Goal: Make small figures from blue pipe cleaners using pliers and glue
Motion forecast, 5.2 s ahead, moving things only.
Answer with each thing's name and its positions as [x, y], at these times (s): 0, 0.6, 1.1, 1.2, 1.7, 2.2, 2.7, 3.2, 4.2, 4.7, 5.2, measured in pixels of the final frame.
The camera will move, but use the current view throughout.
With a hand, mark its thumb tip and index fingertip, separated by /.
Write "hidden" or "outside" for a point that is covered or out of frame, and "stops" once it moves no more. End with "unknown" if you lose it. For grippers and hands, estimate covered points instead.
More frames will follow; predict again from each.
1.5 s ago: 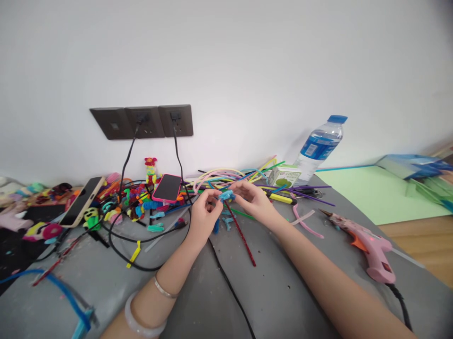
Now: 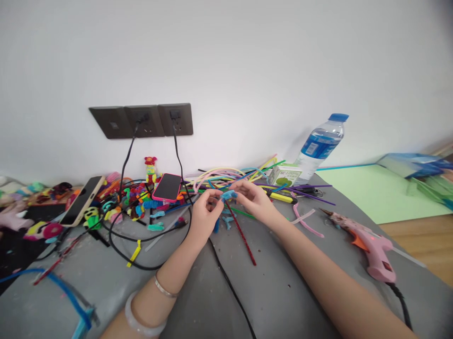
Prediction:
right hand: [233, 191]/[230, 191] [232, 193]/[231, 191] [232, 194]/[232, 192] [231, 194]/[231, 192] [231, 195]/[233, 193] [231, 196]/[233, 193] [229, 198]/[228, 192] [229, 197]/[229, 193] [229, 199]/[227, 194] [232, 201]/[227, 196] [233, 203]/[226, 199]

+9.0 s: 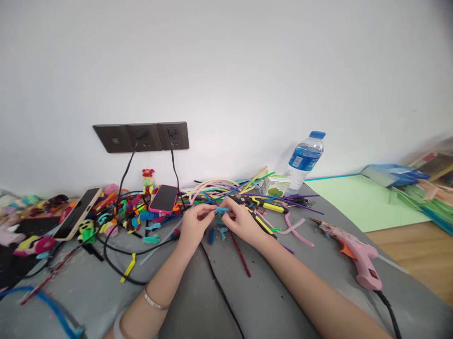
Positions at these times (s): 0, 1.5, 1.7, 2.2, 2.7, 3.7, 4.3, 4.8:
right hand: [225, 216]/[221, 213] [224, 217]/[221, 214] [224, 217]/[221, 214] [225, 216]/[222, 214] [224, 217]/[221, 214] [224, 217]/[222, 214] [218, 213]/[215, 212] [219, 208]/[214, 211]

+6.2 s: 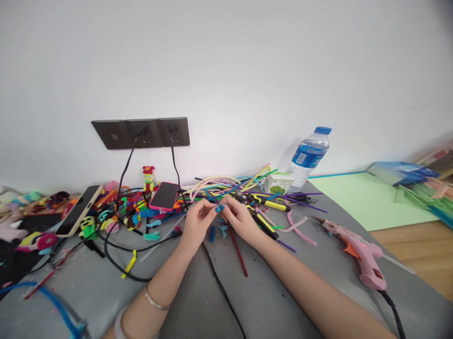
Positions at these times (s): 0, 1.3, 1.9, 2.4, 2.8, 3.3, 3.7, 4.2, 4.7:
light blue pipe cleaner figure: [219, 208] [226, 214] stops
left hand: [220, 208]/[215, 212] [227, 214]/[229, 228] [224, 213]/[222, 227] stops
right hand: [220, 204]/[223, 214] [227, 210]/[227, 221] [226, 210]/[226, 218] [223, 209]/[226, 221] [224, 210]/[229, 222] stops

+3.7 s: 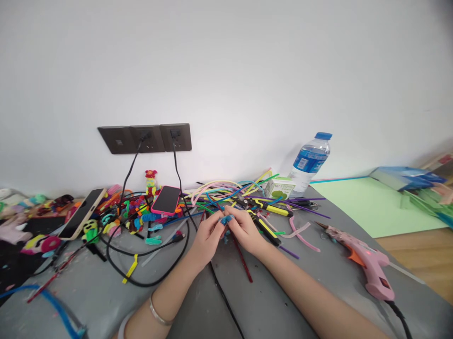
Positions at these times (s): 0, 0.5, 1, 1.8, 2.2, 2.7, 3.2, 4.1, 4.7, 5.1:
left hand: [226, 219]/[221, 233] [226, 219]/[222, 232] [228, 218]/[222, 232] [226, 216]/[222, 227] [222, 213]/[220, 224] [222, 214]/[221, 223] [222, 215]/[222, 224] [222, 215]/[216, 230] stops
right hand: [226, 214]/[231, 226] [226, 215]/[231, 227] [225, 215]/[233, 226] [225, 214]/[226, 226] [223, 213]/[223, 221] [221, 212]/[225, 224] stops

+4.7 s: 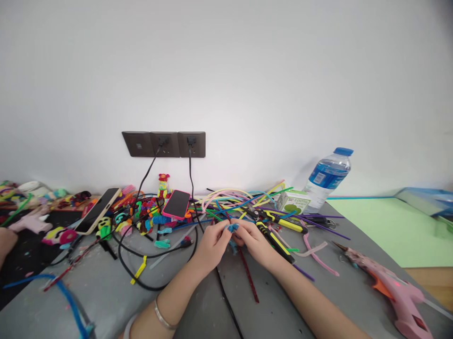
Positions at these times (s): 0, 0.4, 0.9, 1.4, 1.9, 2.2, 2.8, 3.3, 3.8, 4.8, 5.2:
light blue pipe cleaner figure: [233, 228] [232, 226] [232, 227] [233, 226] [233, 227] [233, 227] [233, 227] [233, 226] [234, 227] [223, 218] [226, 222]
left hand: [233, 225]/[226, 240] [233, 223]/[227, 238] [233, 224]/[226, 239] [232, 224]/[226, 239] [230, 225]/[227, 241] [230, 226]/[228, 240] [229, 226]/[227, 241] [230, 225]/[227, 241] [231, 224]/[227, 241] [222, 221]/[222, 217] [226, 225]/[226, 221]
right hand: [232, 224]/[238, 238] [232, 222]/[238, 236] [231, 224]/[236, 236] [234, 223]/[237, 238] [234, 223]/[237, 238] [234, 223]/[237, 238] [234, 223]/[238, 239] [234, 223]/[239, 239] [235, 223]/[240, 239] [237, 243]/[241, 244] [249, 242]/[247, 245]

